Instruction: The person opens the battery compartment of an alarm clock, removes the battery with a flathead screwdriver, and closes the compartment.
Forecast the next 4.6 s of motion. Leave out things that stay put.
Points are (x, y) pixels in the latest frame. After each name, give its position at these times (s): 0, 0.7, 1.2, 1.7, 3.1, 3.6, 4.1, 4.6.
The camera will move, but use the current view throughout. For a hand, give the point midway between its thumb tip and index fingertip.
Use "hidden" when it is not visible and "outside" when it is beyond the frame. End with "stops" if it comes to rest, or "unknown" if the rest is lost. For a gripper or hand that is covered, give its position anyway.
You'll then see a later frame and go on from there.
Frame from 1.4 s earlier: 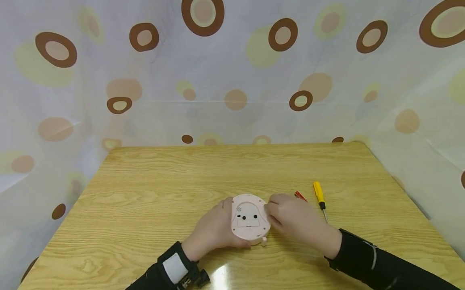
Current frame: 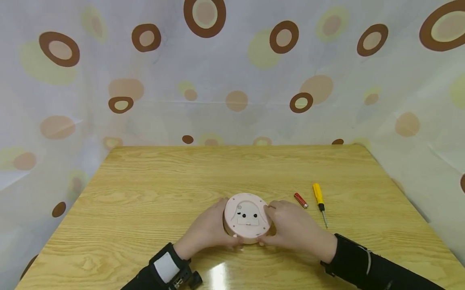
pink round alarm clock: (247, 217) (246, 212) (247, 209) (253, 210) (257, 210) (259, 209) (254, 207) (250, 205)
left hand: (245, 218) (245, 207) (254, 204) (260, 206) (259, 205) (259, 208) (255, 208) (250, 205)
right hand: (266, 223) (264, 224) (263, 225) (267, 226) (264, 211) (267, 210) (266, 207) (269, 206)

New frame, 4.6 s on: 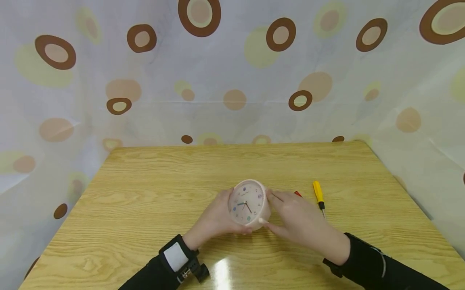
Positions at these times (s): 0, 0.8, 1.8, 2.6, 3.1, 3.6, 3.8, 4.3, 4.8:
pink round alarm clock: (248, 205) (249, 208) (246, 209) (245, 208) (245, 197) (242, 185) stops
left hand: (249, 205) (247, 207) (247, 224) (246, 223) (245, 210) (243, 196) stops
right hand: (268, 206) (269, 217) (264, 220) (262, 217) (262, 206) (259, 193) stops

